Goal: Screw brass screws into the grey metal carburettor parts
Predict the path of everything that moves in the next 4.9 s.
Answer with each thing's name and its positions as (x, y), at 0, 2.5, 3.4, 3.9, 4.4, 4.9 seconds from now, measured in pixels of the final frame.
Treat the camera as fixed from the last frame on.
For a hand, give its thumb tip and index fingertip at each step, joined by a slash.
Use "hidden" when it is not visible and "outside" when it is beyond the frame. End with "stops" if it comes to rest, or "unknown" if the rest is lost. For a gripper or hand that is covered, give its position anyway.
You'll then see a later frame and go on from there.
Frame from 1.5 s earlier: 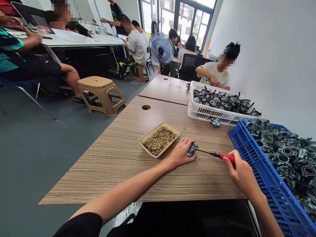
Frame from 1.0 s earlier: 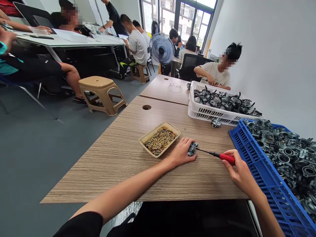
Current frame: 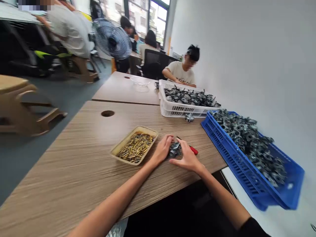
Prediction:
grey metal carburettor part: (174, 149) outside hidden hidden hidden hidden
grey metal carburettor part: hidden hidden hidden (280, 167) (246, 143) (184, 154)
left hand: (171, 136)/(174, 137) (174, 143)/(174, 143) (176, 144)/(175, 145) stops
right hand: (169, 161)/(175, 138) outside (271, 165)/(274, 164) (279, 165)/(282, 164) (247, 144)/(246, 139) (187, 157)/(182, 148)

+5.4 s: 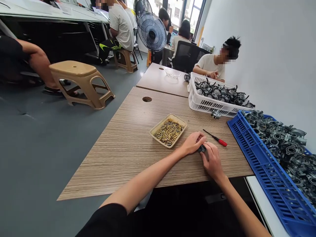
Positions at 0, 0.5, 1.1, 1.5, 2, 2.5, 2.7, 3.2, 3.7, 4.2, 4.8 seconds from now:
grey metal carburettor part: (201, 147) (203, 144) (202, 146) (203, 146) (208, 152) (201, 138) (202, 136) (202, 138) (202, 139) (203, 138) (200, 135)
left hand: (206, 137)/(205, 140) (206, 139)/(204, 139) (204, 139)/(203, 140) (210, 152)/(208, 139) (211, 158)/(213, 152) (205, 139)/(205, 134) (199, 134)/(203, 132) (203, 144)/(208, 131) (202, 145)/(207, 135) (204, 146)/(205, 139) (201, 138)/(200, 133)
right hand: (203, 153)/(201, 142) (217, 151)/(217, 147) (216, 151)/(216, 148) (216, 152)/(216, 148) stops

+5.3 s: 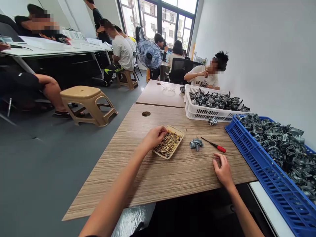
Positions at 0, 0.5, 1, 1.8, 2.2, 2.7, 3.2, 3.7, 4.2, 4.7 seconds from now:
left hand: (166, 130)/(168, 131) (171, 137)/(172, 139) (169, 138)/(172, 140) (172, 137)/(174, 138) (174, 136)/(176, 137) (175, 138)/(176, 140) stops

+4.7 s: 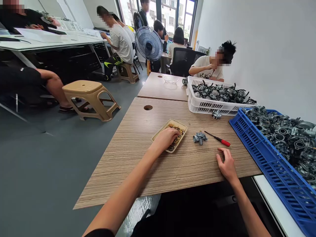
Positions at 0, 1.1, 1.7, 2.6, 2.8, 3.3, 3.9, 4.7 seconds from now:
red-handled screwdriver: (219, 139) (219, 139) (219, 139) (219, 139) (219, 139) (219, 139) (230, 140) (227, 146)
left hand: (178, 134)/(180, 136) (177, 135)/(178, 138) (177, 134)/(177, 136) (202, 140)/(200, 142) (203, 139)/(201, 140) (204, 139)/(204, 138) (203, 139)/(203, 139) (204, 142)/(205, 142)
right hand: (218, 154)/(217, 150) (217, 154)/(217, 150) (217, 154)/(217, 150) (218, 155)/(217, 149) (218, 155)/(217, 149) (223, 148)/(225, 140) (232, 143)/(232, 142) (231, 147)/(230, 149)

